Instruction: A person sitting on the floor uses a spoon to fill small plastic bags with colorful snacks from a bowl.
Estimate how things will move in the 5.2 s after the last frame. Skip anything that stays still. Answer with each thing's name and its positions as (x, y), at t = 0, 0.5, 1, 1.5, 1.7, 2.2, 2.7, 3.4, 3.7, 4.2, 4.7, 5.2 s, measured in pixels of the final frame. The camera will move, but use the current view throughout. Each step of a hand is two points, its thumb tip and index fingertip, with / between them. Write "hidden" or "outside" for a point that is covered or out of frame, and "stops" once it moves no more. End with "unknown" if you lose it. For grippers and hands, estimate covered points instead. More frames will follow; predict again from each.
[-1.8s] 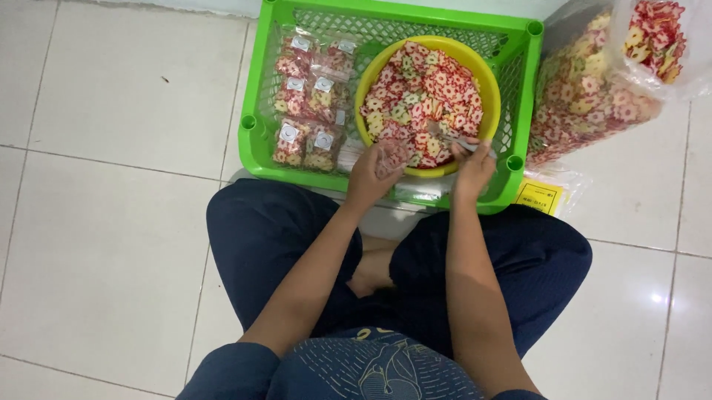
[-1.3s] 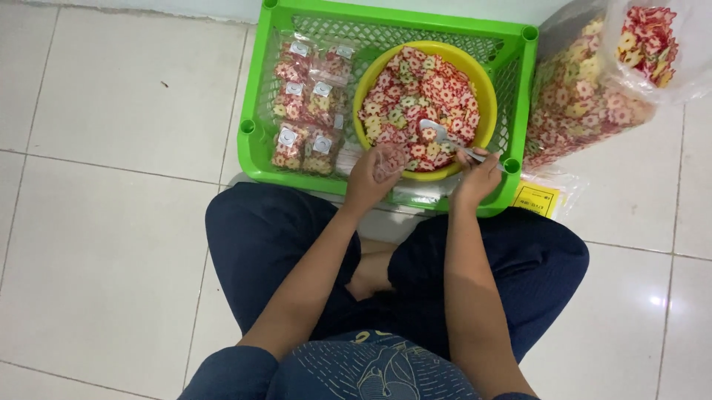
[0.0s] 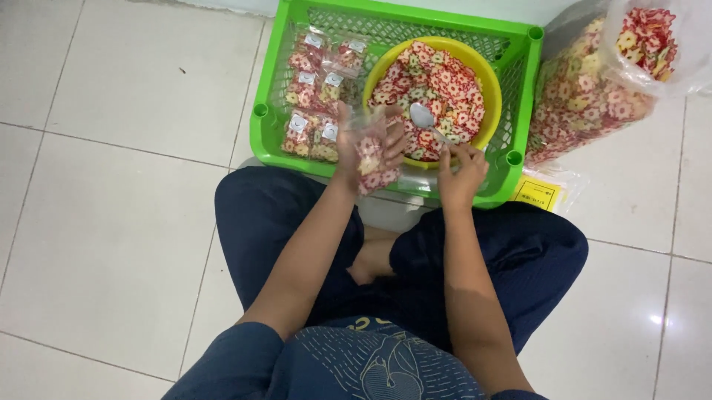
metal spoon: (439, 134) (441, 140) (441, 140) (441, 140) (441, 140) (441, 140) (441, 140) (441, 140) (441, 140) (441, 140) (441, 140) (461, 126)
small clear plastic snack bag: (373, 153) (389, 176) (409, 144) (404, 141) (395, 145) (391, 155) (384, 149) (388, 148) (383, 172) (391, 165) (383, 159) (382, 156)
left hand: (347, 107)/(407, 103) (377, 102)/(430, 116) (403, 154)/(405, 139) (392, 140)/(393, 139) (394, 157)/(393, 140) (385, 174)/(382, 142) (381, 167)/(379, 147) (382, 163)/(386, 153) (398, 195)/(396, 165) (410, 187)/(392, 159) (399, 172)/(387, 147) (403, 167)/(386, 145)
right hand: (445, 147)/(446, 148) (413, 157)/(421, 141) (407, 158)/(419, 140) (411, 157)/(421, 133) (403, 163)/(424, 132) (393, 173)/(409, 145) (398, 165)/(402, 152) (391, 154)/(408, 132) (397, 155)/(399, 154) (388, 159)/(414, 167) (460, 141)/(488, 130) (483, 125)/(482, 125)

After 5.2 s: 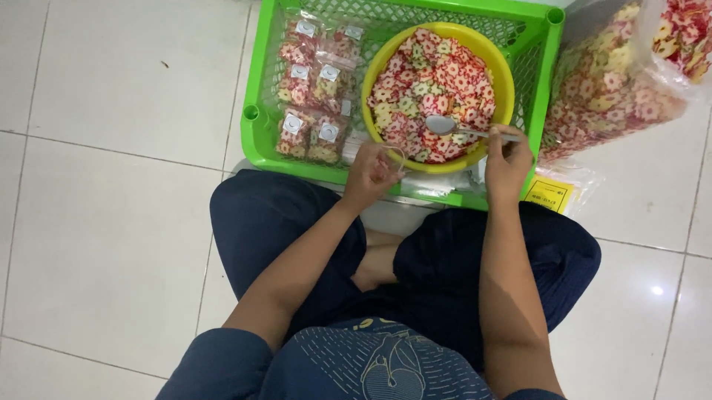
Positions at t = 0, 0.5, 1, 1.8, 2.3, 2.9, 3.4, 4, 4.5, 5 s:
metal spoon: (473, 131) (457, 130) (467, 123) (433, 156) (471, 132) (479, 132) (433, 158) (420, 161) (478, 122) (465, 128)
left hand: (409, 176)/(390, 152) (409, 175)/(397, 148) (408, 168)/(396, 143) (406, 172)/(387, 140) stops
right hand: (497, 130)/(496, 129) (479, 128)/(454, 130) (498, 130)/(479, 127) (461, 156)/(440, 172) (489, 128)/(476, 135) (515, 138)/(495, 134) (459, 155)/(438, 163) (444, 156)/(426, 162) (498, 127)/(484, 126) (497, 135)/(482, 132)

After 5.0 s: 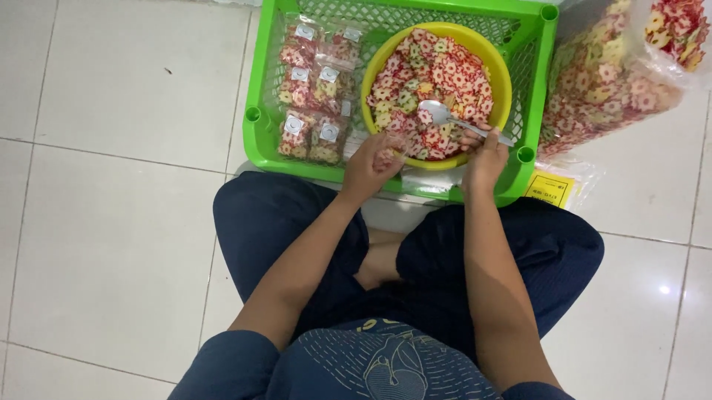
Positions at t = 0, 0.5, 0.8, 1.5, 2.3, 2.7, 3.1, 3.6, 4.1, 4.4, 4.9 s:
metal spoon: (464, 124) (470, 131) (455, 130) (449, 145) (451, 133) (477, 132) (460, 142) (476, 128) (466, 132) (473, 129) (430, 151)
right hand: (496, 130)/(481, 127) (495, 126)/(483, 132) (484, 128)/(468, 130) (486, 141)/(464, 144) (469, 124)/(455, 142) (507, 132)/(486, 131) (500, 140)/(477, 141) (501, 130)/(484, 130) (492, 131)/(474, 133) (508, 132)/(488, 129) (446, 144)/(437, 159)

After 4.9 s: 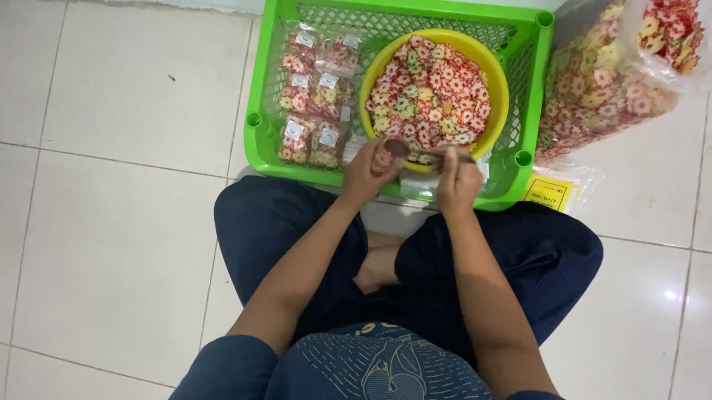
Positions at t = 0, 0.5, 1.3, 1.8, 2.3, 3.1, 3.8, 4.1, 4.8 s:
metal spoon: (428, 153) (455, 138) (460, 143) (425, 158) (455, 139) (427, 151) stops
small clear plastic snack bag: (386, 158) (386, 158) (386, 158) (381, 162) (378, 168) (383, 192) (375, 191) stops
left hand: (403, 169)/(385, 139) (403, 169)/(385, 142) (403, 169)/(384, 140) (400, 171)/(379, 139) (384, 171)/(368, 142) (401, 202)/(395, 166) (373, 172)/(377, 173) (396, 205)/(389, 178) (389, 193)/(387, 189)
right hand: (444, 146)/(436, 161) (466, 132)/(458, 138) (498, 140)/(477, 142) (451, 158)/(430, 160) (470, 146)/(467, 144) (382, 188)/(380, 180) (398, 181)/(410, 161) (381, 185)/(384, 166) (390, 193)/(388, 191)

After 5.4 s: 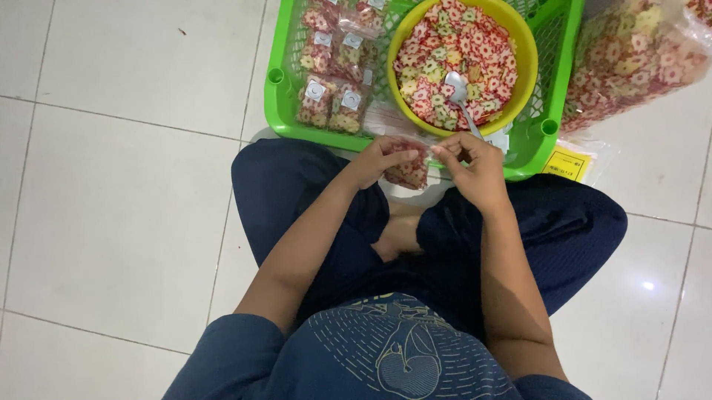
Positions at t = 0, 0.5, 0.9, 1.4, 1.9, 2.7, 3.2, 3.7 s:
small clear plastic snack bag: (407, 162) (402, 139) (400, 133) (406, 130) (407, 129) (406, 124) stops
left hand: (419, 156)/(426, 153) (425, 151)/(401, 114) (411, 141)/(401, 114) (421, 141)/(408, 113) (426, 141)/(413, 111) (425, 133)/(411, 107) (428, 134)/(413, 109) (422, 128)/(415, 106)
right hand: (437, 145)/(437, 147) (444, 125)/(437, 126) (467, 138)/(489, 124) (493, 131)/(490, 125) (494, 130)/(487, 126) (492, 125)/(497, 127) (472, 129)/(470, 129) (493, 124)/(492, 118)

